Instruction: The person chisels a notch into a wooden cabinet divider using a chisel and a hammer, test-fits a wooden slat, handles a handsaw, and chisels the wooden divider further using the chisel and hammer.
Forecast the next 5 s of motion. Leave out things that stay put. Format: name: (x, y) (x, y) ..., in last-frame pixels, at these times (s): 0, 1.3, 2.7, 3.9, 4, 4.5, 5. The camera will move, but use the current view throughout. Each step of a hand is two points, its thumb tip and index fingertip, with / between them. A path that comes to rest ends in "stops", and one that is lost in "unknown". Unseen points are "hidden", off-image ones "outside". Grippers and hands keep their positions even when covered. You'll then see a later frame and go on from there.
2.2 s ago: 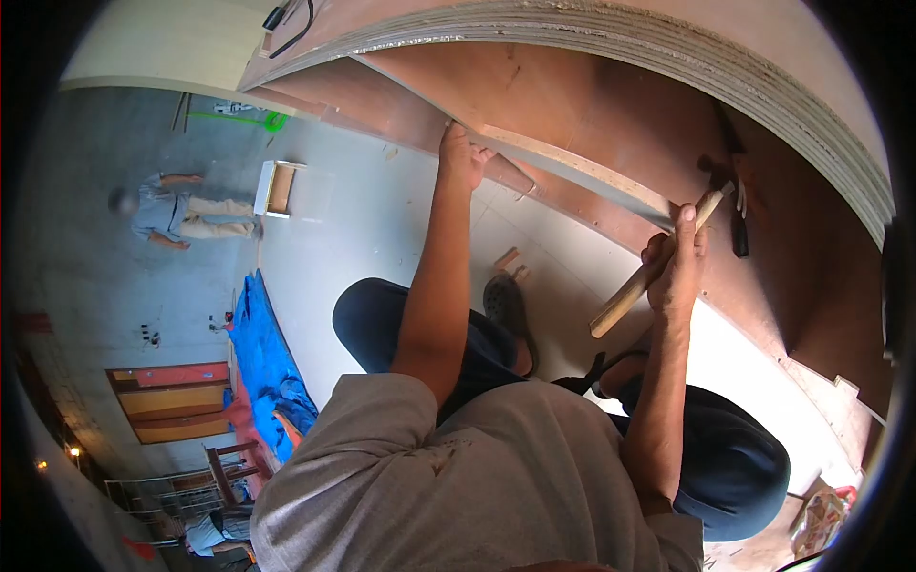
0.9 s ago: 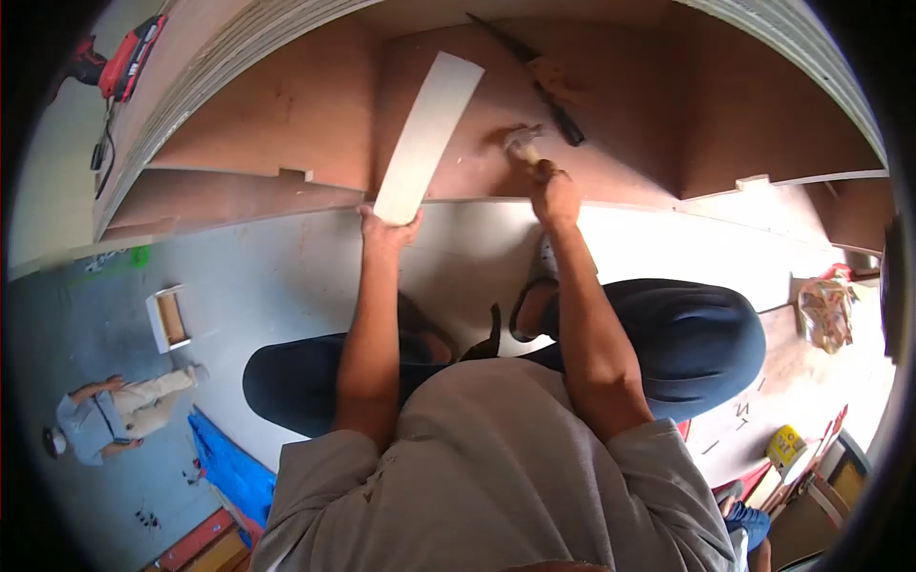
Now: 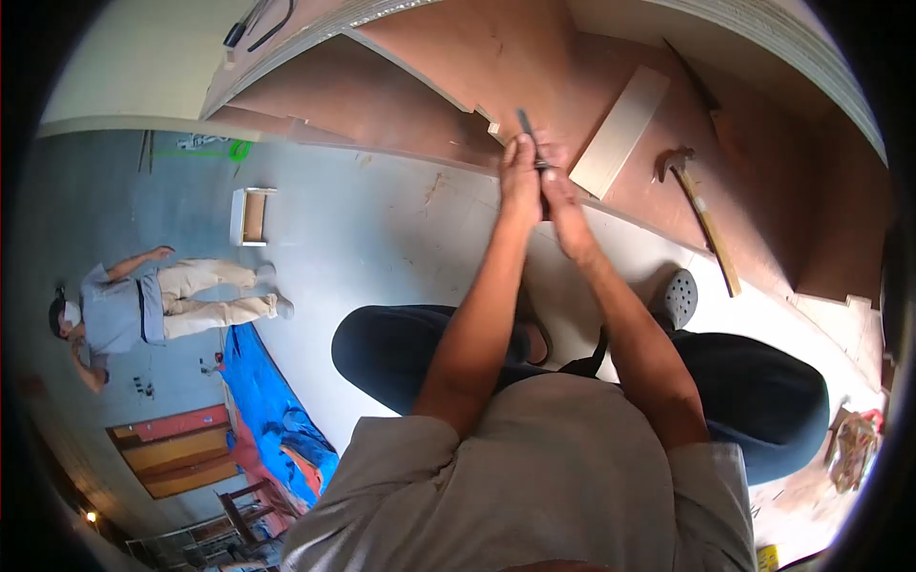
dark chisel: (535, 152) (490, 121) stops
left hand: (523, 135)/(543, 136) (480, 121)/(496, 133) (472, 117)/(490, 128) (477, 117)/(495, 128) stops
right hand: (545, 173)/(531, 166) (495, 158)/(505, 145) (490, 154)/(499, 143) (494, 158)/(501, 148) (492, 158)/(500, 149) (492, 162)/(502, 155) (494, 162)/(503, 158)

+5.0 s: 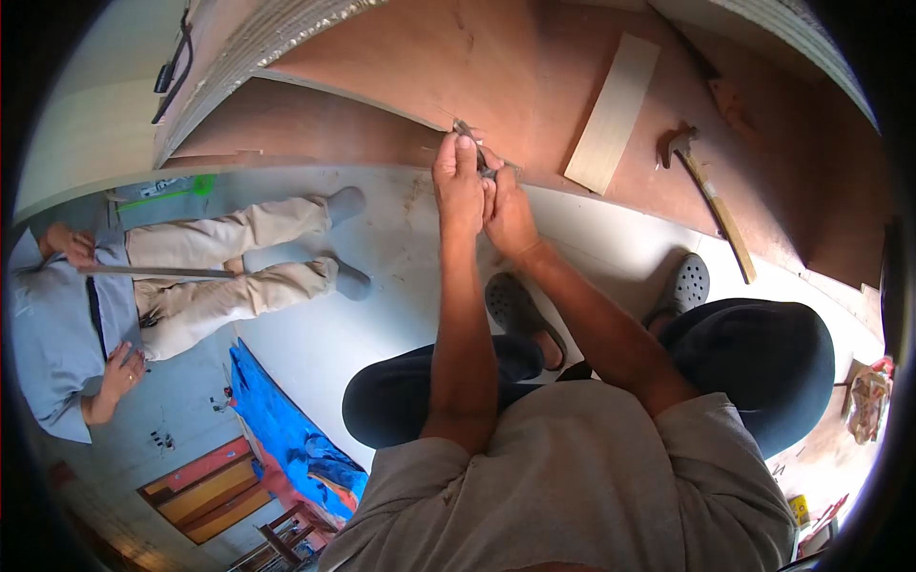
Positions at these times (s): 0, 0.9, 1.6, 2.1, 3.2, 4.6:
claw hammer with wooden handle: (713, 199) (713, 199) (713, 199) (713, 199) (715, 211) (568, 231)
left hand: (461, 135)/(481, 140) (458, 133)/(476, 137) (440, 142)/(466, 152) (469, 138)/(488, 145) (460, 139)/(459, 126) (465, 138)/(466, 124)
right hand: (481, 179)/(491, 171) (482, 178)/(491, 170) (480, 189)/(487, 180) (489, 186)/(497, 183) (689, 174)/(703, 160) (533, 223)/(534, 216)

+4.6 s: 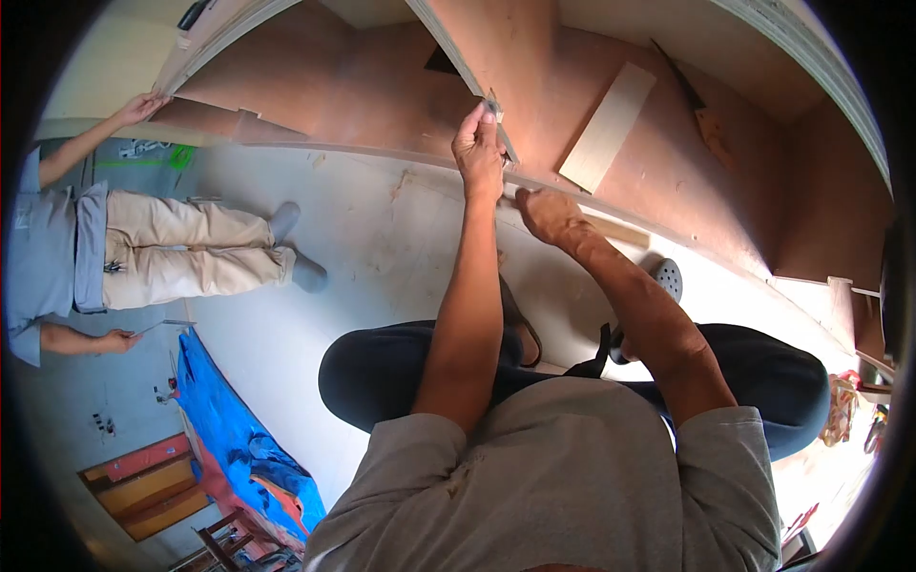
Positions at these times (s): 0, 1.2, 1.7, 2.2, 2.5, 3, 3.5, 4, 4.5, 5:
claw hammer with wooden handle: (564, 214) (556, 221) (549, 226) (572, 243) (569, 238) (569, 221) (564, 214) (570, 211) (561, 224) (581, 231)
right hand: (530, 206)/(530, 202) (521, 215)/(518, 212) (513, 222)/(509, 216) (542, 240)/(538, 236) (537, 233)/(538, 229) (534, 215)/(534, 213) (532, 205)/(530, 203) (538, 208)/(536, 206) (526, 224)/(525, 221) (543, 220)/(540, 219)

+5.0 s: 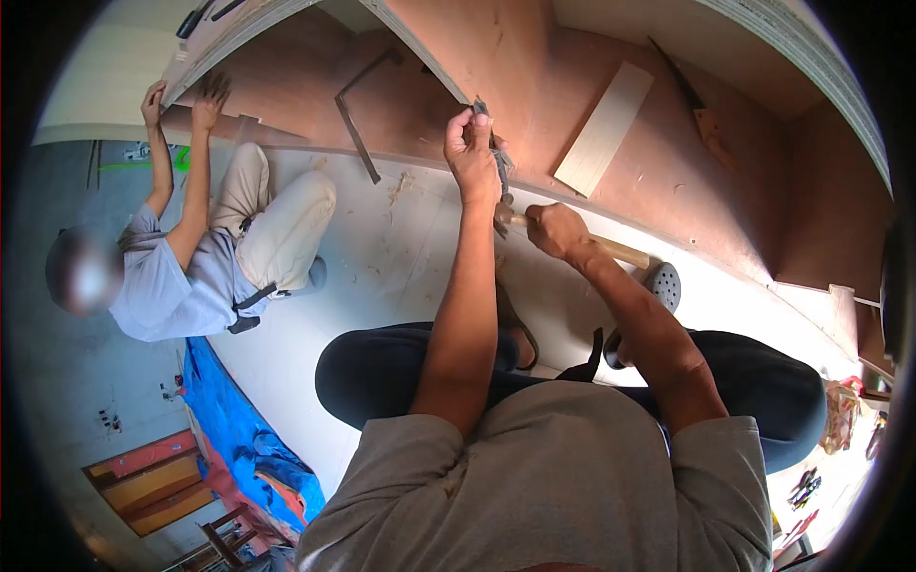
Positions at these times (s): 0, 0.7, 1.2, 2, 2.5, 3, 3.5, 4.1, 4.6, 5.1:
claw hammer with wooden handle: (575, 236) (573, 226) (703, 200) (725, 203) stops
dark chisel: (494, 146) (492, 154) (472, 164) (550, 174) (665, 171) (673, 159) (653, 148) (660, 152) stops
left hand: (481, 113)/(477, 111) (476, 112)/(477, 116) (420, 123)/(446, 116) (460, 146)/(491, 141) (470, 130)/(436, 126) (475, 108)/(476, 102) (432, 101)/(447, 100) (416, 117)/(414, 116) (414, 134)/(449, 125) (445, 147)/(467, 148)
right hand: (537, 226)/(534, 224) (528, 210)/(530, 202) (669, 185)/(678, 185) (666, 143)/(667, 149) (633, 155)/(631, 136) (648, 161)/(656, 142) (661, 142)/(674, 141) (582, 152)/(608, 130) (570, 87)/(576, 83) (579, 143)/(604, 140)

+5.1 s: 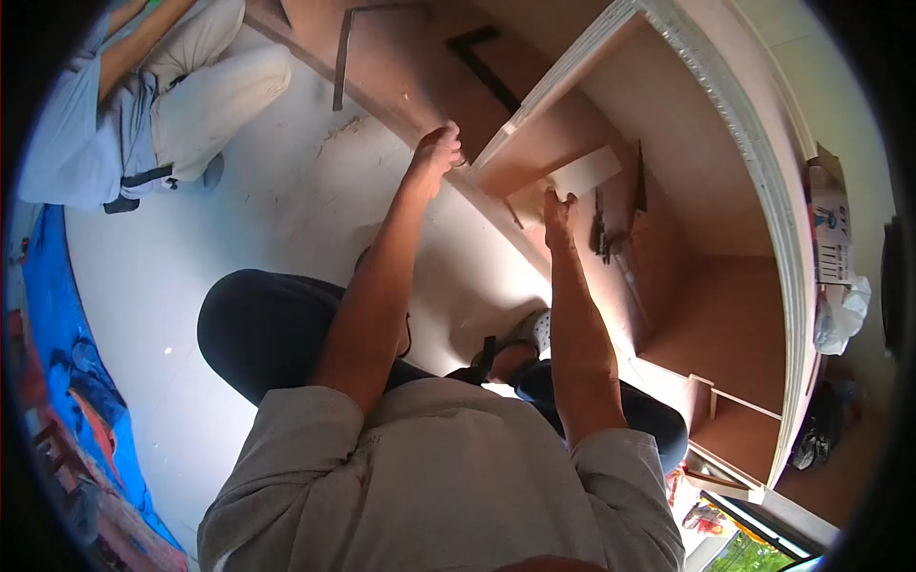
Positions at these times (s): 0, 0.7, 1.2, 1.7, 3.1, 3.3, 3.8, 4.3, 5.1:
pale wooden slat: (564, 183) (567, 190) (579, 196) (600, 254) (531, 137) (532, 139) (535, 134) stops
claw hammer with wooden handle: (625, 272) (625, 272) (625, 272) (625, 272) (625, 272) (625, 272) (625, 272) (625, 272) (664, 289)
left hand: (451, 122)/(456, 134) (456, 178)/(458, 166) (465, 167)/(461, 168) (539, 150)/(567, 177) (484, 65)/(479, 70) (488, 63)/(484, 71) (492, 58)/(484, 61) (481, 35)/(471, 50) (473, 33)/(464, 41)
right hand: (546, 186)/(560, 193) (529, 192)/(572, 191) (596, 223)/(575, 195) (634, 339)/(595, 277) (581, 214)/(585, 209) (577, 218)/(582, 215) (583, 210)/(588, 206) (628, 238)/(628, 231) (640, 273)/(642, 262)

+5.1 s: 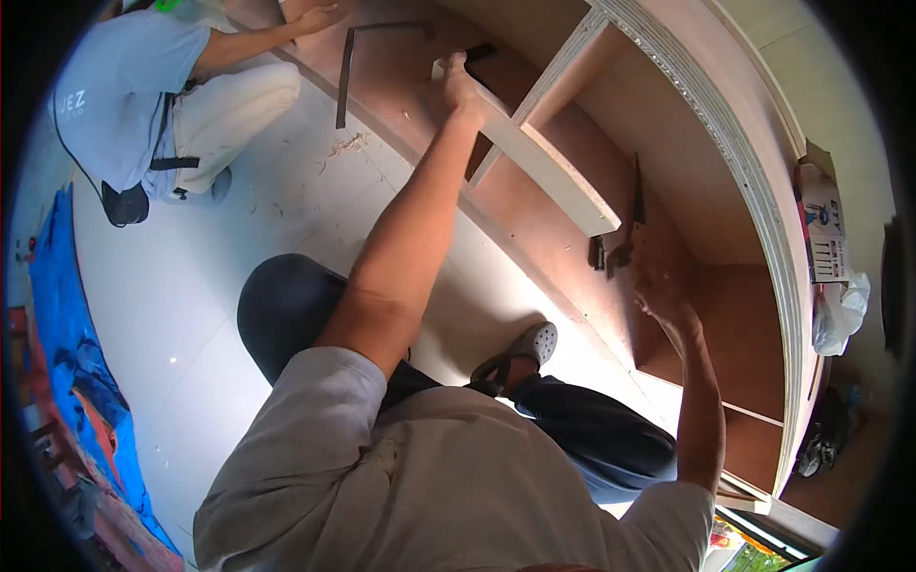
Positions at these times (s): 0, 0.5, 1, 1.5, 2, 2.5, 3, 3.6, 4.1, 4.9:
claw hammer with wooden handle: (658, 297) (539, 199) (543, 201) (539, 264) (527, 261) (528, 218) (513, 232) (524, 217) (539, 220) (527, 215)
left hand: (463, 50)/(457, 59) (454, 57)/(451, 58) (455, 59)/(449, 61) (455, 44)/(437, 55) (489, 73)/(477, 77) (488, 72)/(479, 80) (492, 73)/(480, 79) (489, 73)/(480, 83) (490, 85)/(485, 90) (493, 86)/(487, 87)
right hand: (635, 283)/(637, 272) (500, 189)/(501, 166) (508, 180)/(511, 161) (500, 242)/(502, 229) (493, 244)/(501, 227) (495, 195)/(500, 182) (475, 208)/(487, 199) (486, 193)/(495, 189) (502, 192)/(509, 173) (486, 189)/(497, 173)

